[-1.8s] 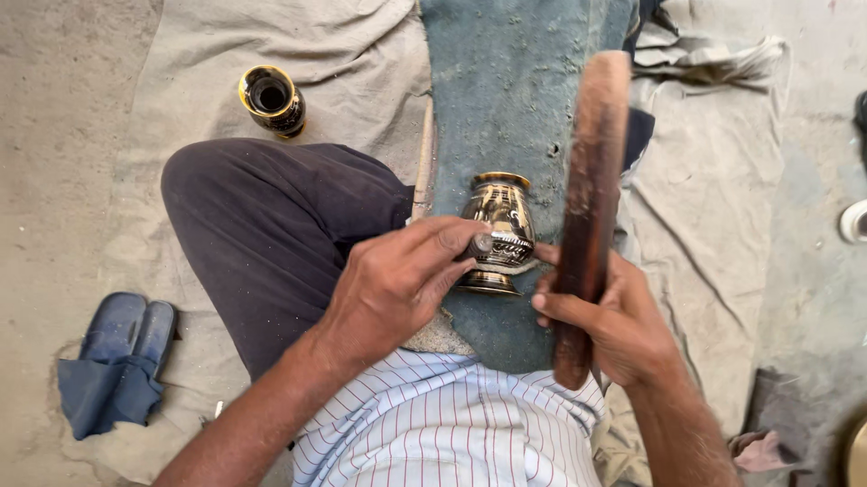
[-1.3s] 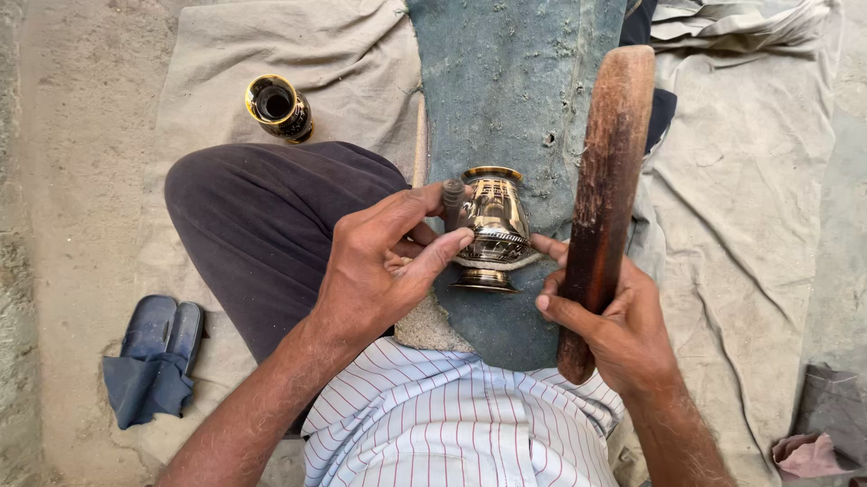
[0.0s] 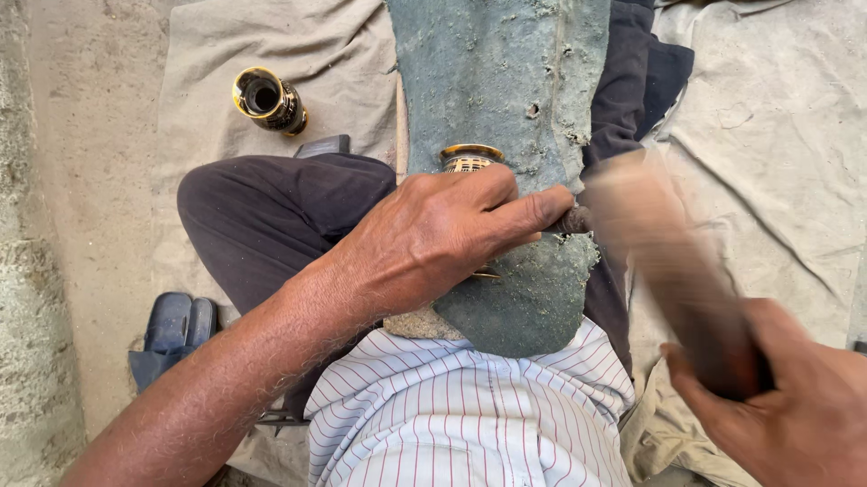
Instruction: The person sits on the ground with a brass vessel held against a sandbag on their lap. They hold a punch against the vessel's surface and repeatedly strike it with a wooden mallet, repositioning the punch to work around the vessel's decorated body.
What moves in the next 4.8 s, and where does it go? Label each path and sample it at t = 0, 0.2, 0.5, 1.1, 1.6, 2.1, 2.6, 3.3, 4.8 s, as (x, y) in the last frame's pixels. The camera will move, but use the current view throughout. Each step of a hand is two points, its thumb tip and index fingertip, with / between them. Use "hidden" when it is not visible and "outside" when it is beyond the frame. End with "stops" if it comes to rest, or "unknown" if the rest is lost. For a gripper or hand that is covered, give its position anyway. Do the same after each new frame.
wooden mallet stick: (677, 275) (713, 274) (676, 284) (678, 299) (791, 315) (780, 313) (692, 304) (700, 262) (826, 273)
steel punch: (566, 222) (566, 219) (569, 222) (569, 231) (572, 236) (572, 241) (573, 242) (528, 209) (565, 221)
left hand: (518, 234)/(560, 195) (532, 238)/(567, 196) (534, 242)/(569, 196) (526, 232)/(584, 205) (525, 237)/(589, 213) (532, 245)/(598, 217) (525, 240)/(585, 216) (519, 235)/(539, 174) (534, 242)/(573, 192)
right hand: (665, 358)/(711, 322) (676, 358)/(726, 330) (661, 366)/(710, 343) (648, 382)/(682, 359) (649, 368)/(690, 356) (668, 382)/(712, 368) (663, 391)/(706, 371) (731, 359)/(757, 308) (751, 374)/(802, 351)

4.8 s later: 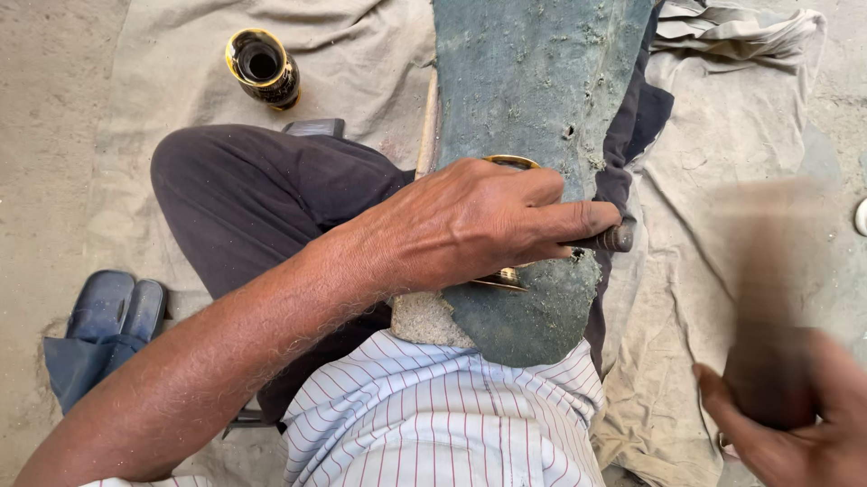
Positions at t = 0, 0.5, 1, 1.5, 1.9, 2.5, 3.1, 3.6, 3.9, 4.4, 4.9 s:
wooden mallet stick: (768, 300) (718, 312) (831, 360) (735, 218) (691, 242) (768, 240) outside (852, 244) (739, 262) (845, 191) (731, 186)
steel punch: (596, 239) (598, 243) (596, 232) (540, 210) (532, 213) (557, 212) (565, 215) (573, 218) (571, 220) (508, 181) (513, 199)
left hand: (560, 255)/(612, 215) (562, 248)/(625, 217) (568, 245)/(620, 209) (537, 233)/(549, 181) (539, 234)/(542, 190) (546, 241)/(575, 180) (552, 242)/(589, 184) (555, 242)/(593, 190) (548, 245)/(592, 192) (520, 219)/(516, 152) (523, 226)/(518, 169)
right hand: (703, 381)/(745, 363) (692, 383)/(732, 359) (703, 378)/(745, 364) (745, 327)/(759, 286) (794, 300)/(809, 251) (791, 304)/(826, 249) (792, 325)/(816, 267) (783, 314)/(817, 274) (784, 319)/(821, 262) (822, 294)/(837, 268) (832, 280)/(815, 210)

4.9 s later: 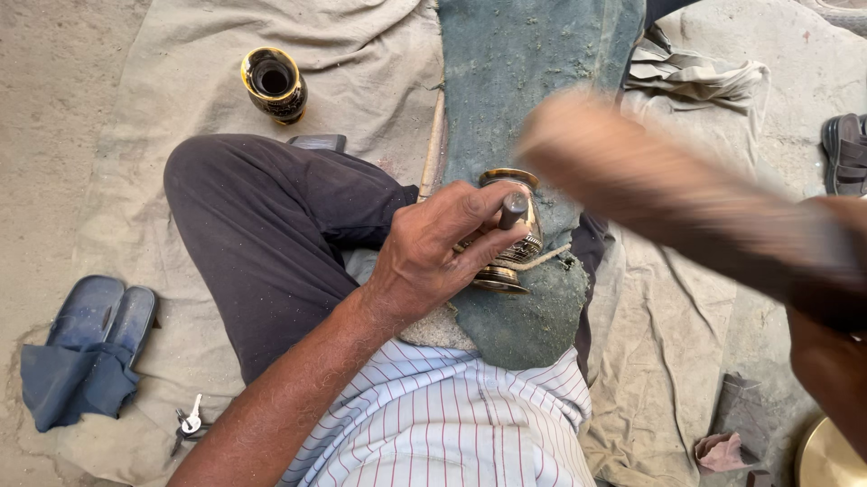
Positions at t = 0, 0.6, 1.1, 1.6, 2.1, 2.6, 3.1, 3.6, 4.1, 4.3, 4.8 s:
wooden mallet stick: (698, 210) (737, 210) (730, 217) (684, 253) (706, 252) (818, 235) (685, 218) (636, 208) (668, 189) (660, 205) (663, 230)
steel punch: (511, 212) (521, 216) (525, 218) (522, 224) (531, 222) (536, 222) (487, 196) (489, 214) (496, 212) (499, 213) (502, 221)
left hand: (518, 238)/(516, 185) (522, 241)/(528, 198) (525, 248)/(538, 201) (528, 244)/(544, 200) (527, 249)/(548, 203) (527, 247)/(550, 200) (503, 229)/(493, 174) (505, 235)/(497, 195) (508, 239)/(509, 187) (508, 241)/(509, 194) (511, 244)/(517, 199)
right hand: (784, 292)/(767, 231) (809, 306)/(786, 246) (769, 297)/(775, 246) (790, 319)/(782, 261) (766, 297)/(785, 254) (783, 314)/(784, 264) (776, 279)/(776, 217) (792, 275)/(753, 206) (766, 261)/(766, 198) (761, 272)/(761, 208) (777, 282)/(775, 222)

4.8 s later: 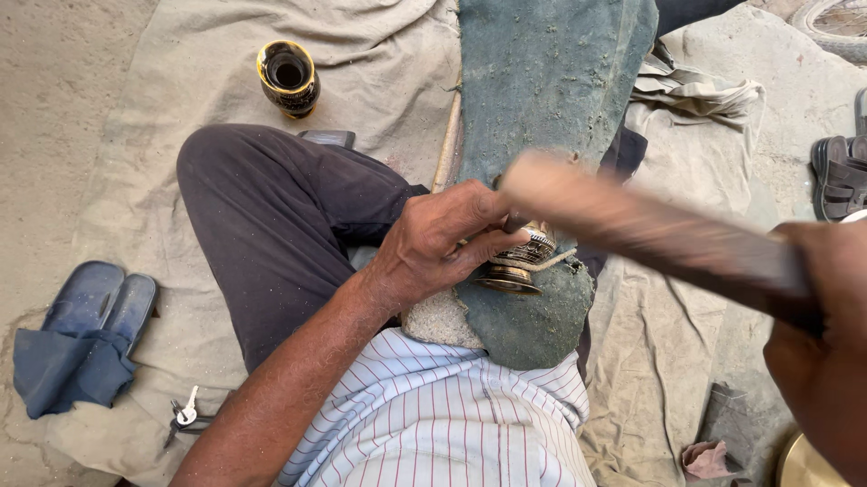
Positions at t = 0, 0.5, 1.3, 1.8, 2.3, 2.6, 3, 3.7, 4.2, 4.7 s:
wooden mallet stick: (669, 238) (669, 251) (756, 205) (737, 310) (705, 298) (728, 257) (760, 340) (683, 272) (744, 270) (807, 250)
steel punch: (513, 222) (512, 227) (482, 193) (576, 214) (577, 255) (568, 240) (569, 238) (561, 230) (550, 233) (533, 215)
left hand: (521, 245)/(530, 201) (523, 246)/(531, 205) (510, 215)/(509, 173) (560, 247)/(593, 189) (542, 272)/(601, 238) (548, 262)/(583, 222) (541, 261)/(586, 216) (547, 256)/(580, 208) (539, 257)/(575, 215) (523, 245)/(552, 195)
right hand: (779, 292)/(779, 233) (789, 302)/(772, 254) (737, 298)/(763, 263) (632, 325)/(660, 311) (662, 330)/(678, 317) (685, 318)/(702, 314) (700, 318)/(719, 321) (736, 318)/(757, 313) (755, 336)/(763, 291) (767, 324)/(768, 288)

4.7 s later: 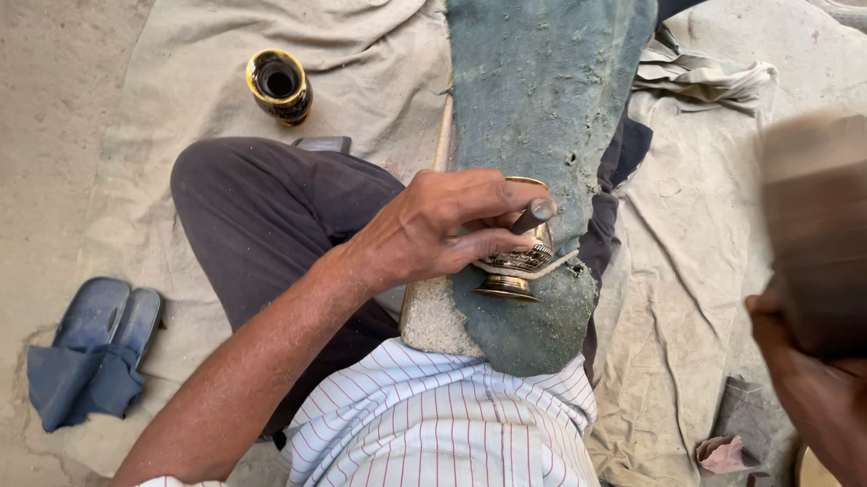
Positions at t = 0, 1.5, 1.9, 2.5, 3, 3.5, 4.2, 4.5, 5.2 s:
wooden mallet stick: (820, 241) (709, 280) (642, 294) (655, 278) (600, 241) (656, 241) (680, 314) (631, 326) (674, 321)
steel punch: (531, 218) (588, 235) (575, 253) (551, 227) (444, 231) (441, 222) (583, 255) (585, 272) (586, 264)
engraved brass vessel: (520, 243) (520, 243) (520, 243) (520, 243) (539, 238) (535, 238) (552, 200) stops
left hand: (522, 248)/(550, 197) (562, 260)/(601, 217) (550, 273)/(592, 239) (543, 258)/(569, 218) (447, 259)/(449, 208) (451, 251)/(456, 203) (556, 276)/(575, 242) (535, 259)/(583, 250) (541, 258)/(584, 246)
right hand: (779, 319)/(779, 281) (628, 336)/(653, 324) (655, 338)/(682, 319) (614, 331)/(632, 302) (532, 320)/(542, 278) (555, 326)/(570, 297) (583, 383)/(616, 337) (582, 392)/(608, 368) (594, 377)/(622, 361)

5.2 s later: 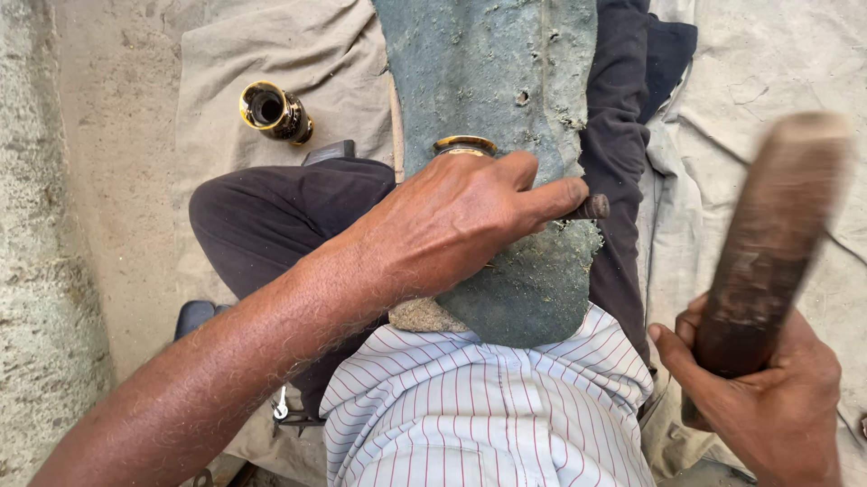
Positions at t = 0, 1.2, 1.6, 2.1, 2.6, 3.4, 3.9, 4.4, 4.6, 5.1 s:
wooden mallet stick: (764, 257) (703, 284) (684, 284) (697, 293) (713, 244) (676, 269) (719, 278) (808, 294) (810, 309) (695, 298)
steel punch: (583, 208) (580, 225) (581, 228) (576, 221) (567, 214) (567, 217) (577, 220) (580, 225) stops
left hand: (525, 213)/(576, 187) (531, 227)/(586, 207) (536, 228)/(592, 205) (528, 217)/(581, 201) (524, 226)/(558, 186) (536, 233)/(571, 190) (529, 227)/(589, 199) (529, 229)/(592, 202) (527, 227)/(596, 201) (537, 237)/(590, 208)
right hand: (657, 342)/(696, 319) (644, 343)/(674, 330) (654, 359)/(690, 333) (645, 357)/(673, 344) (686, 345)/(732, 326) (668, 352)/(707, 333) (660, 340)/(697, 328) (666, 364)/(705, 340) (668, 361)/(702, 352) (662, 366)/(696, 355)

